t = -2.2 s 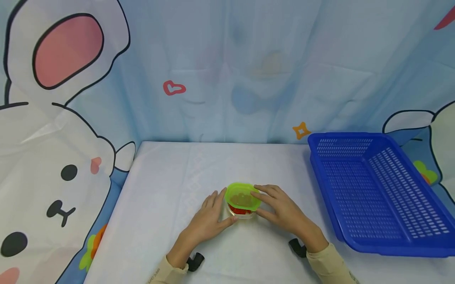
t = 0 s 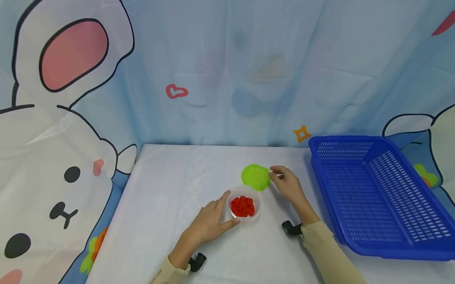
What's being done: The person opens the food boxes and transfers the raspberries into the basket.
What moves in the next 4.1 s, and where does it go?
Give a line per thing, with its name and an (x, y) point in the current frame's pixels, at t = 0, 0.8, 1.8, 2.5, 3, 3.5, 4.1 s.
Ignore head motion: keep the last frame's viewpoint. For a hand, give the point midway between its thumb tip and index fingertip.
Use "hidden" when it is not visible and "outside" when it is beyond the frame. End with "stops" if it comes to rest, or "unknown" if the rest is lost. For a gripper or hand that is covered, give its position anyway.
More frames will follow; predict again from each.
red raspberry: hidden hidden hidden (248, 200) (249, 190) (268, 148) (329, 133)
right hand: (281, 169) (260, 193) (256, 204) (258, 200) (262, 188) (282, 150) (340, 135)

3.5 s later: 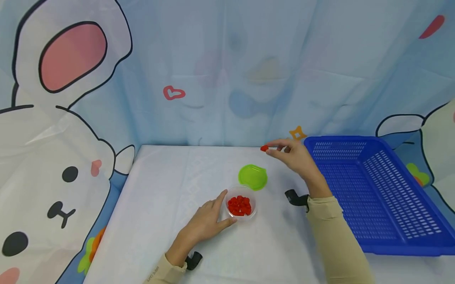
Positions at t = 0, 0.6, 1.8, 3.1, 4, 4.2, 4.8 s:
red raspberry: (264, 148) (323, 133) (324, 166) stops
right hand: (277, 150) (334, 135) (329, 145) (252, 187) (247, 201) stops

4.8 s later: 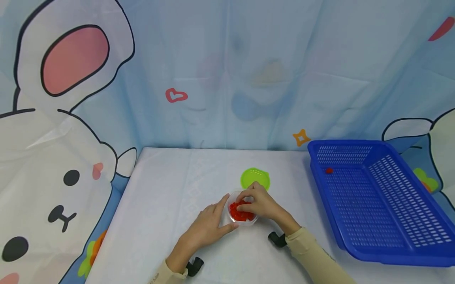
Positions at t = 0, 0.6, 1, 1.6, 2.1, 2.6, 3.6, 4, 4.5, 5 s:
red raspberry: (237, 205) (239, 196) (244, 189) (279, 162) (334, 141) (339, 169) (333, 167) stops
right hand: (249, 204) (252, 195) (258, 187) (293, 160) (345, 141) (355, 166) (336, 145) (306, 154) (271, 176) (260, 194)

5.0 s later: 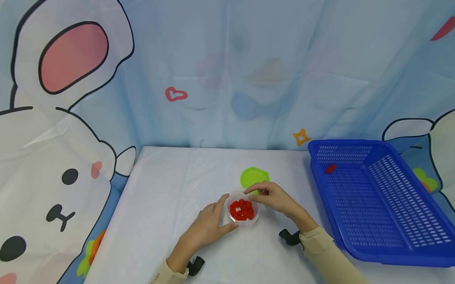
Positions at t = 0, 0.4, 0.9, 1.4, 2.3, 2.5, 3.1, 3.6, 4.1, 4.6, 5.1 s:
red raspberry: hidden hidden hidden (245, 213) (252, 191) (257, 182) (304, 157) (342, 154) (343, 169) (338, 172) (338, 172)
right hand: (259, 194) (256, 204) (258, 211) (258, 211) (263, 190) (270, 182) (314, 159) (351, 153) (355, 168) (353, 166) (332, 154)

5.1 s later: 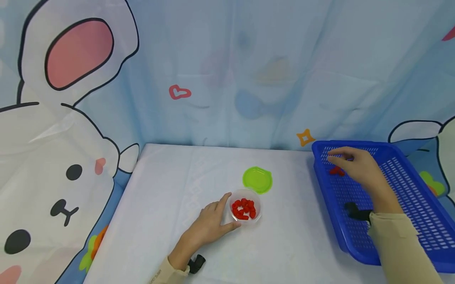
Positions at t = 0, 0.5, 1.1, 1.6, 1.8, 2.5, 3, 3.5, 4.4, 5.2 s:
red raspberry: hidden hidden hidden hidden hidden hidden (241, 207) (247, 191) (328, 150) (349, 169)
right hand: (336, 155) (301, 165) (265, 187) (255, 199) (254, 204) (255, 209) (254, 206) (261, 191) (340, 151) (361, 171)

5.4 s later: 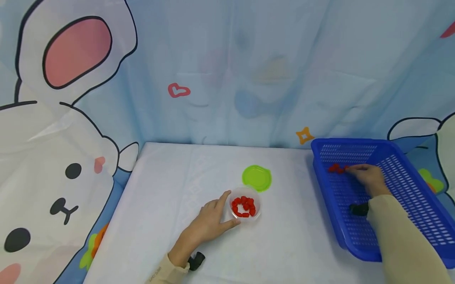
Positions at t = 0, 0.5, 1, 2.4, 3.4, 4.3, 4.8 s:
right hand: (359, 170) (347, 141) (295, 154) (257, 211) (258, 211) (257, 211) (255, 201)

